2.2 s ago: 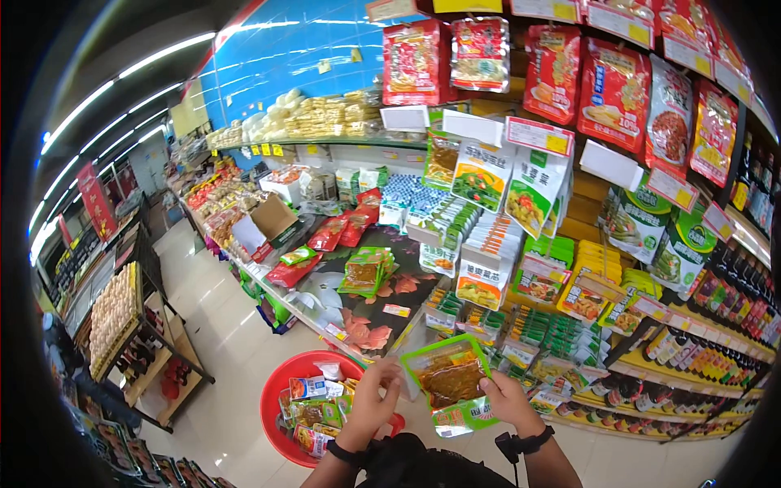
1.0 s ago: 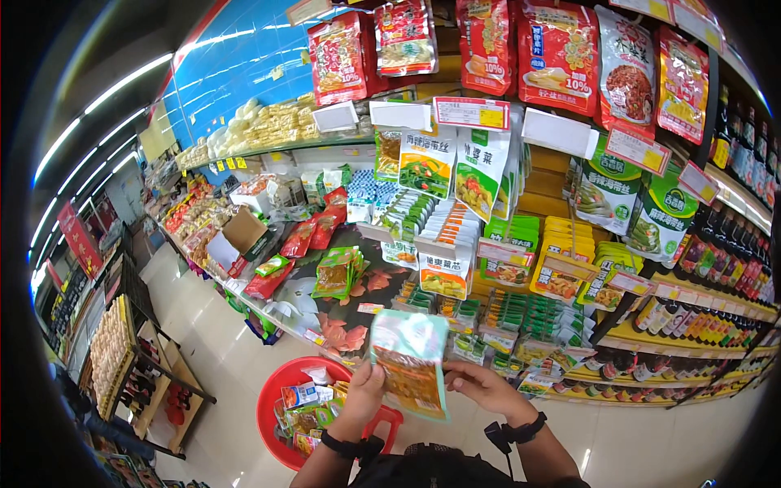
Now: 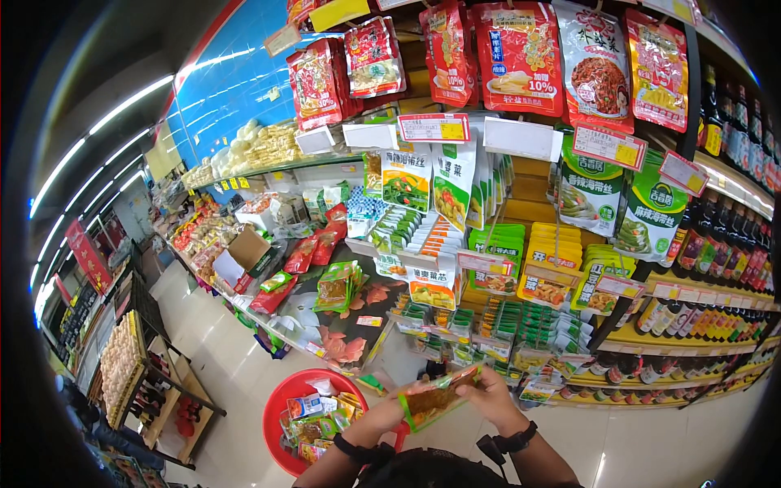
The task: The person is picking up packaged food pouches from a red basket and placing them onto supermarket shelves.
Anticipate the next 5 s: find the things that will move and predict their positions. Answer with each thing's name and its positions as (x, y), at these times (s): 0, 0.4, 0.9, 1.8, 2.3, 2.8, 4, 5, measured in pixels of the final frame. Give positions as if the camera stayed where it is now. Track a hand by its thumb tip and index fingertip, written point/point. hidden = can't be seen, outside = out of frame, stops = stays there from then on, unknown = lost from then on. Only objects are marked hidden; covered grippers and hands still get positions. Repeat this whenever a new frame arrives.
green pouch of pickled vegetables: (439, 396) (462, 379) (461, 381) (419, 387) (404, 384) (383, 373) (308, 259) (286, 193)
left hand: (419, 386)/(437, 387) (427, 388)/(436, 378) (432, 387)/(441, 381) (402, 392)/(411, 382) (388, 386)/(398, 377) (371, 380)/(379, 369) (305, 279)/(314, 269) (300, 198)/(310, 196)
right hand: (457, 390)/(456, 377) (482, 377)/(481, 364) (483, 377)/(480, 368) (454, 382)/(450, 376) (443, 380)/(443, 385) (422, 372)/(418, 375) (323, 196)/(324, 162) (312, 178)/(302, 147)

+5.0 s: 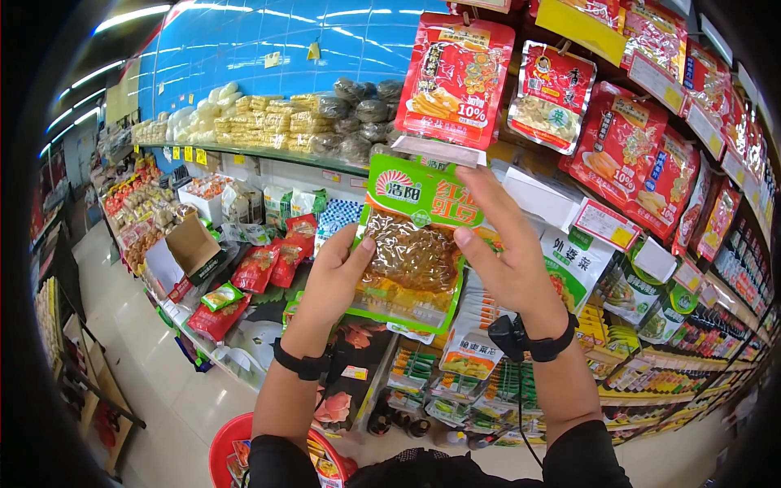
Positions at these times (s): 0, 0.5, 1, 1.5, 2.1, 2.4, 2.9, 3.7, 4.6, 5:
green pouch of pickled vegetables: (412, 248) (416, 240) (416, 241) (414, 243) (409, 241) (415, 225) (423, 217) (436, 213) stops
left hand: (372, 239)/(380, 236) (381, 228)/(391, 227) (378, 228)/(390, 222) (376, 228)/(390, 224) (379, 228)/(389, 222) (389, 233)/(393, 226) (356, 274)/(364, 266) (317, 416)/(321, 412) outside (301, 486)/(296, 482)
right hand: (461, 234)/(462, 176) (456, 237)/(449, 186) (457, 240)/(459, 180) (452, 245)/(455, 184) (428, 251)/(425, 199) (431, 235)/(430, 188) (432, 217)/(428, 175) (480, 406)/(447, 375) outside (485, 484)/(483, 477)

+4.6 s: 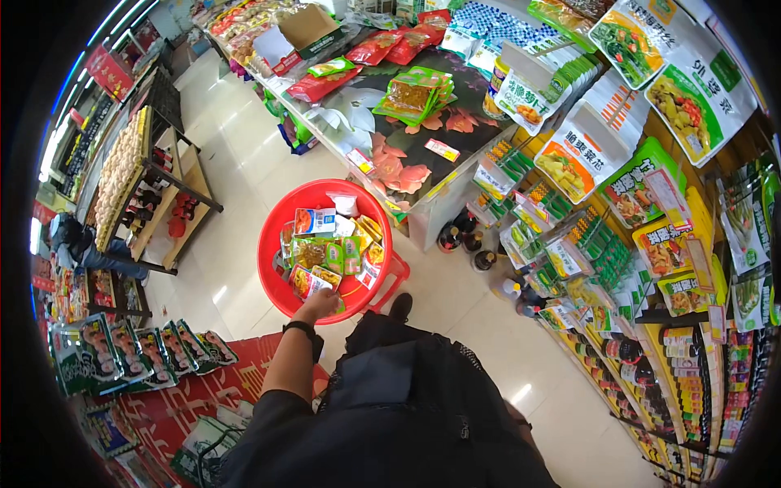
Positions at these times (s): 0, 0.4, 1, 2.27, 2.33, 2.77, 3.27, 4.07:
green pouch of pickled vegetables: (322, 254) (322, 254) (316, 251) (322, 249) (332, 239) (421, 264) (522, 242) (523, 256)
left hand: (336, 298)/(337, 301) (339, 264)/(337, 260) (339, 249)/(338, 242) (324, 234)/(329, 234) (330, 234)/(335, 234) (419, 250)/(443, 250) (477, 225)/(496, 225) (485, 265)/(497, 238)
right hand: (489, 399)/(485, 399) (508, 345)/(510, 337) (472, 377)/(475, 374) (431, 277)/(440, 258) (414, 266)/(426, 238) (440, 277)/(448, 257) (549, 264)/(556, 245) (561, 264)/(554, 246)

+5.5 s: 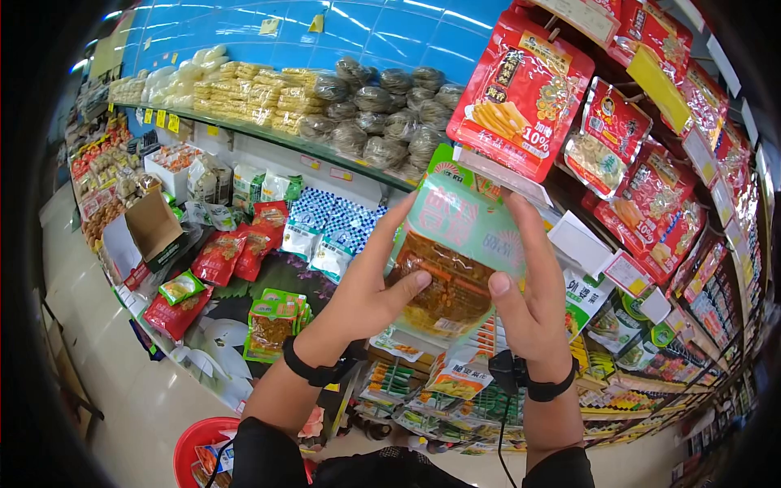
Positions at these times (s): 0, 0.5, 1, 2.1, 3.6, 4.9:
green pouch of pickled vegetables: (454, 259) (447, 263) (435, 392) (439, 305) (439, 251) (448, 215)
left hand: (427, 277)/(414, 200) (423, 276)/(407, 200) (426, 349)/(448, 312) (392, 327)/(397, 274) (401, 252)/(416, 206) (283, 265)/(286, 257)
right hand: (493, 275)/(515, 200) (493, 278)/(517, 205) (456, 324)/(447, 294) (490, 265)/(506, 215) (483, 253)/(483, 210) (514, 430)/(507, 396)

